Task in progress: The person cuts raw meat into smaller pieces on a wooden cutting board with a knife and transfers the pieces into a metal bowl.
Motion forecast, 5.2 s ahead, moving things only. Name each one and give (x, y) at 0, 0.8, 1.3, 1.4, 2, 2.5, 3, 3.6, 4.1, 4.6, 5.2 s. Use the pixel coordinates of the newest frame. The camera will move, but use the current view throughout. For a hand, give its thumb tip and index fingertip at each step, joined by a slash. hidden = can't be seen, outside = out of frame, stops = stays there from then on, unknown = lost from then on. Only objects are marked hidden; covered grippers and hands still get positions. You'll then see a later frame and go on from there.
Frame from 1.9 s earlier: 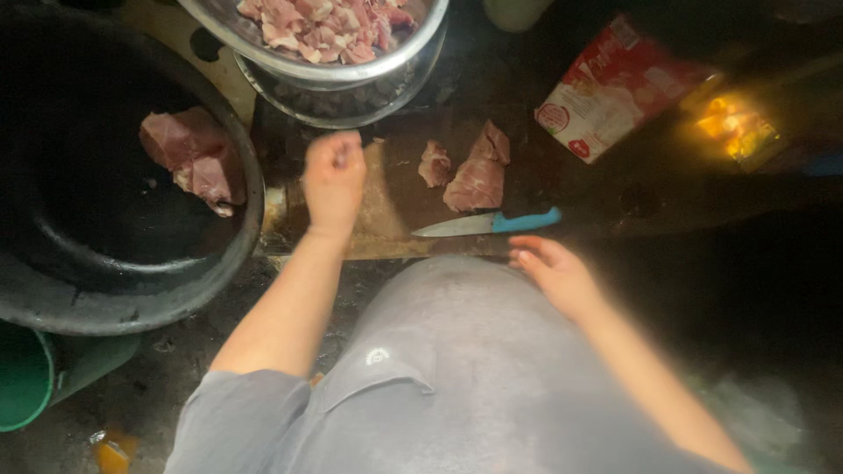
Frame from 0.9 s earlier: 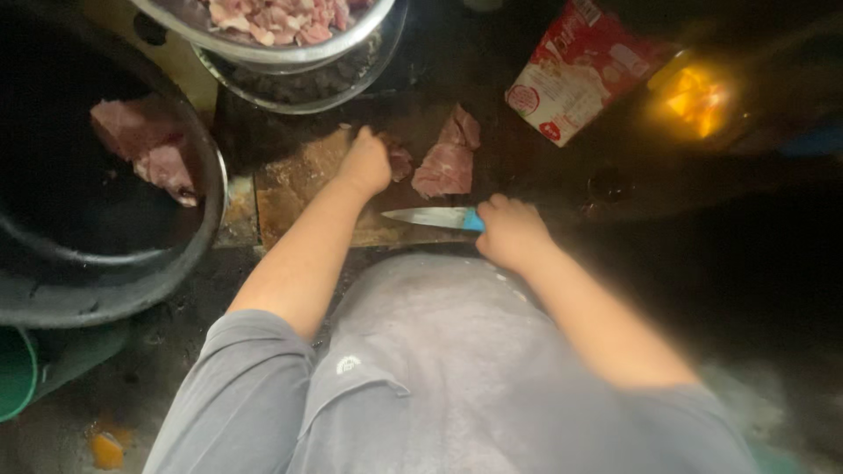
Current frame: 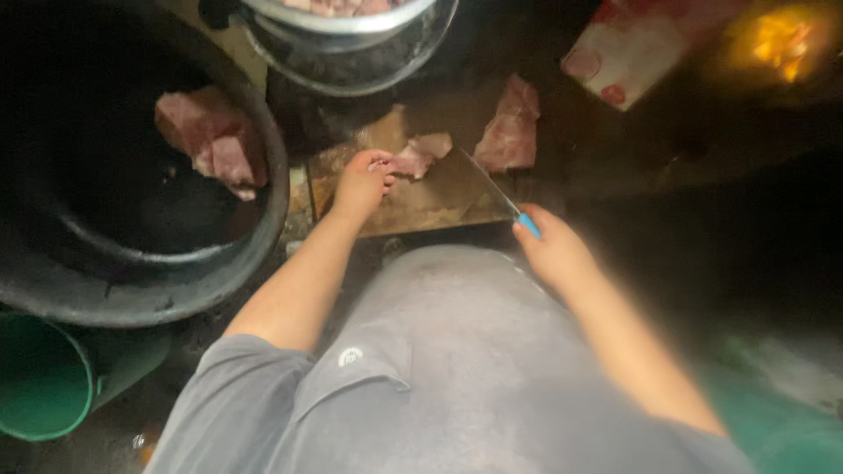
blue-handled knife: (508, 204) (522, 190) (459, 191) (451, 190) (462, 179) (470, 164) (489, 167) (439, 187) (426, 183) (471, 198) (510, 193)
small piece of raw meat: (420, 155) (432, 148) (428, 148) (427, 149) (427, 147) (438, 132) (445, 121) stops
thin fatty strip of meat: hidden hidden hidden hidden hidden (403, 181) (405, 155) (398, 160) (400, 155) (402, 156) (422, 145)
left hand: (383, 165)/(389, 156) (419, 197)/(412, 190) (403, 179)/(401, 175) (403, 179)/(402, 176) (405, 188)/(400, 178) (401, 165)/(399, 155) (396, 177)/(395, 170) (388, 188)/(385, 180) (390, 184)/(387, 182) (386, 170)/(382, 157) (425, 160)/(421, 153)
right hand: (517, 229)/(522, 209) (536, 204)/(533, 183) (485, 213)/(462, 189) (476, 206)/(456, 186) (486, 195)/(461, 178) (495, 188)/(477, 169) (509, 190)/(494, 166) (470, 207)/(448, 186) (450, 194)/(428, 177) (502, 213)/(480, 193) (523, 206)/(519, 187)

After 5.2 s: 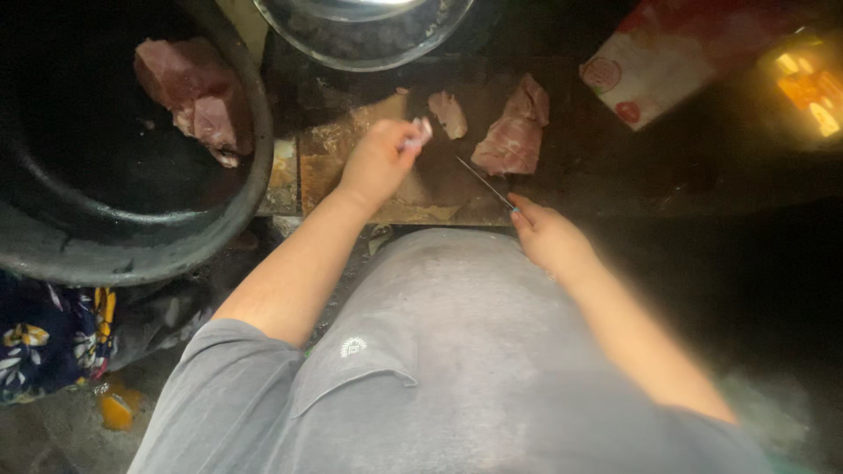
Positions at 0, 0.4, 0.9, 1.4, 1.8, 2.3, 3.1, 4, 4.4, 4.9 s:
blue-handled knife: (503, 199) (495, 194) (476, 190) (472, 193) (456, 181) (468, 198) (464, 203) (515, 210) (540, 222) (551, 223)
thin fatty strip of meat: (418, 134) (408, 164) (425, 161) (424, 161) (423, 163) (417, 175) (414, 177) (414, 167) (452, 163) (409, 118)
left hand: (418, 151)/(416, 143) (404, 163)/(401, 158) (415, 168)/(412, 158) (415, 169)/(415, 160) (412, 173)/(410, 164) (412, 180)/(408, 172) (404, 183)/(401, 180) (415, 175)/(405, 134) (461, 177)/(450, 155) (407, 119)/(408, 114)
right hand: (514, 215)/(513, 193) (505, 210)/(506, 194) (490, 204)/(488, 192) (485, 207)/(484, 196) (468, 192)/(467, 183) (482, 212)/(483, 204) (481, 215)/(483, 206) (532, 231)/(530, 222) (554, 243)/(551, 230) (567, 250)/(561, 235)

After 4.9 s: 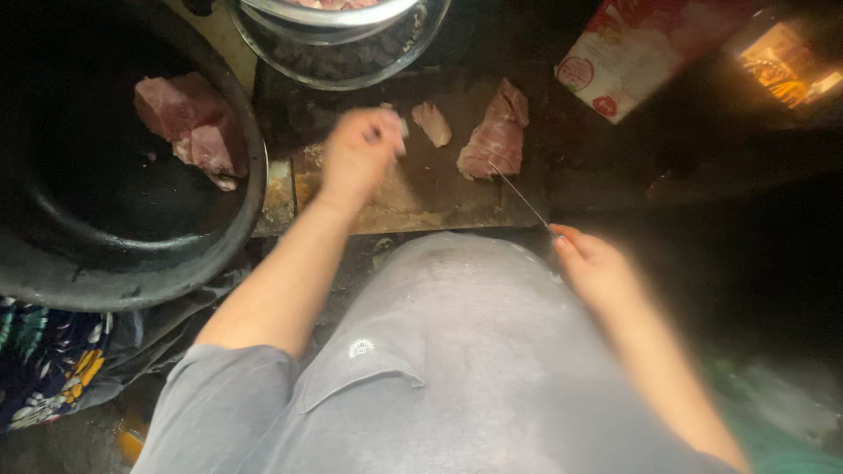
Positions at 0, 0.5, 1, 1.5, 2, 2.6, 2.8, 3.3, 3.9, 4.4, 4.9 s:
blue-handled knife: (541, 219) (553, 224) (547, 229) (512, 230) (536, 216) (500, 221) (514, 220) (494, 207) (443, 204) (452, 217) (449, 195)
small piece of raw meat: (431, 124) (431, 124) (425, 148) (390, 175) (399, 176) (412, 186) (399, 187) (415, 161) stops
left hand: (395, 131)/(395, 126) (415, 77)/(424, 68) (418, 154)/(417, 145) (388, 171)/(388, 157) (394, 175)/(383, 157) (413, 193)/(406, 191) (402, 181)/(399, 179) (397, 170)/(400, 175) (396, 178)/(393, 177) (378, 172)/(379, 158) (406, 177)/(400, 170)
right hand: (558, 243)/(552, 230) (567, 250)/(559, 236) (563, 256)/(557, 242) (527, 256)/(523, 243) (551, 234)/(546, 216) (507, 234)/(507, 221) (515, 235)/(519, 219) (497, 227)/(501, 201) (455, 223)/(444, 194) (467, 236)/(457, 208) (463, 220)/(452, 189)

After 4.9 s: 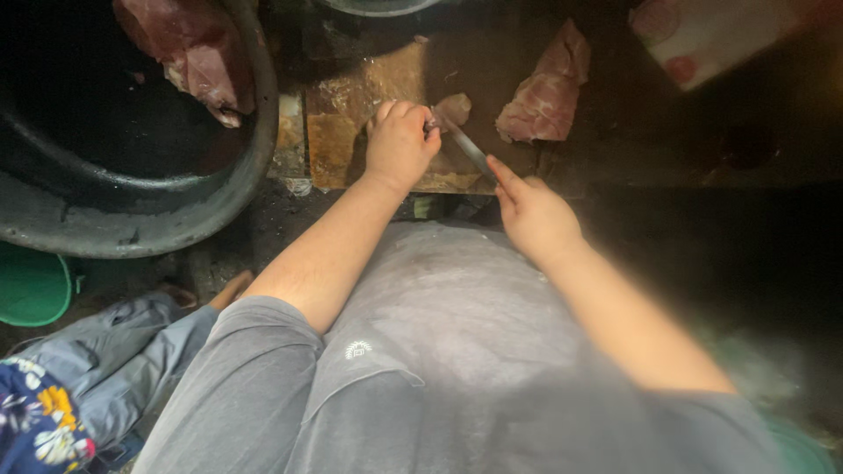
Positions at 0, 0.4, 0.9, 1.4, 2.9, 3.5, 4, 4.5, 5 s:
blue-handled knife: (485, 165) (457, 139) (502, 180) (483, 176) (476, 181) (461, 168) (509, 200) (486, 185) (456, 152)
small piece of raw meat: (449, 112) (453, 108) (455, 116) (451, 116) (440, 134) (440, 130) (446, 125) stops
left hand: (434, 135)/(428, 126) (433, 132)/(426, 123) (438, 127)/(439, 113) (436, 135)/(433, 135) (420, 147)/(416, 137) (411, 134)/(408, 130) (436, 138)/(437, 123) (429, 138)/(429, 132) (432, 137)/(428, 133)
right hand: (497, 195)/(488, 158) (468, 158)/(459, 125) (514, 211)/(511, 174) (491, 197)/(487, 160) (494, 210)/(485, 175) (479, 196)/(470, 160) (518, 223)/(516, 187) (496, 209)/(493, 170) (469, 175)/(464, 142)

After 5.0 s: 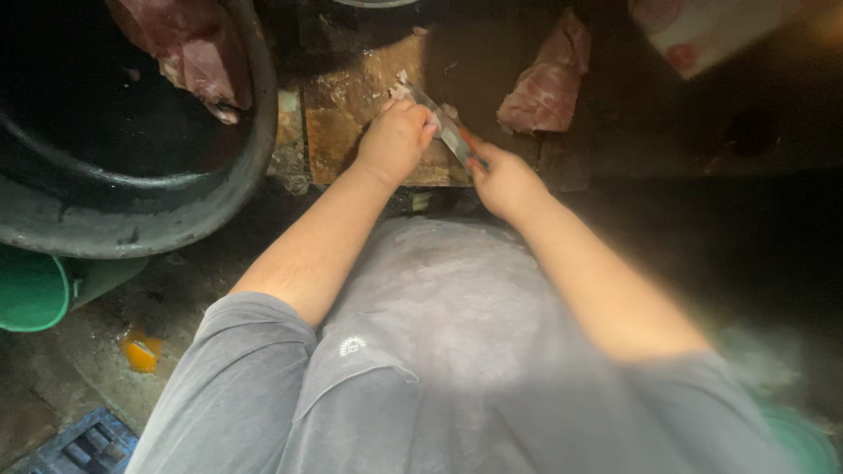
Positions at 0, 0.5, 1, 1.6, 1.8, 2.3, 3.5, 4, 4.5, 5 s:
blue-handled knife: (457, 142) (494, 171) (460, 139) (518, 193) (500, 178) (469, 149) (541, 215) (557, 226) (583, 219) (625, 228)
small piece of raw meat: (445, 116) (446, 120) (446, 116) (454, 126) (448, 122) (443, 128) (460, 115) (439, 38) hidden hidden
left hand: (432, 128)/(427, 124) (437, 132)/(435, 119) (435, 135)/(433, 126) (441, 134)/(445, 121) (443, 132)/(436, 123) (440, 133)/(433, 129) (455, 138)/(457, 119) (416, 39)/(416, 37) outside (538, 96)/(581, 73)
right hand: (470, 165)/(465, 132) (505, 202)/(503, 164) (475, 167)/(470, 132) (522, 213)/(522, 176) (512, 205)/(510, 168) (480, 173)/(473, 134) (548, 232)/(548, 197) (563, 245)/(565, 208) (590, 252)/(597, 214) (636, 253)/(637, 214)

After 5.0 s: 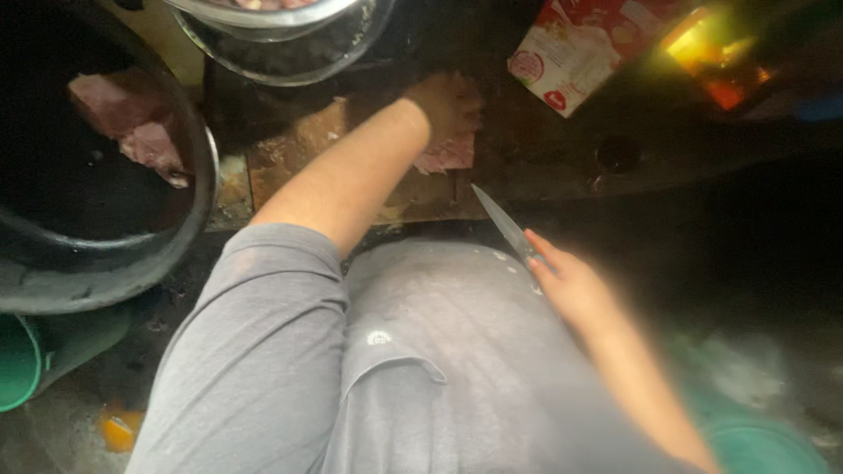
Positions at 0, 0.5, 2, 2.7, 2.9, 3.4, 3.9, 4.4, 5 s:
blue-handled knife: (520, 244) (515, 240) (495, 225) (464, 210) (465, 214) (469, 221) (467, 224) (464, 222) (439, 206)
thick chunk of raw meat: (447, 151) (447, 151) (439, 114) (423, 119) stops
triangular piece of raw meat: (466, 103) (387, 100) (333, 152) (348, 163) (344, 167) (364, 168) (358, 170) (367, 172) (368, 172)
left hand: (444, 141)/(479, 120) (395, 113)/(399, 102) (441, 145)/(450, 93) (349, 171)/(345, 148) (340, 165)/(335, 160) (355, 164)/(361, 142) (355, 164)/(351, 153) (362, 166)/(358, 154) (348, 176)/(349, 157)
right hand: (531, 264)/(530, 230) (521, 261)/(523, 229) (494, 240)/(502, 215) (467, 229)/(475, 201) (467, 231)/(475, 205) (472, 239)/(480, 213) (469, 241)/(477, 216) (467, 240)/(474, 216) (442, 225)/(454, 211)

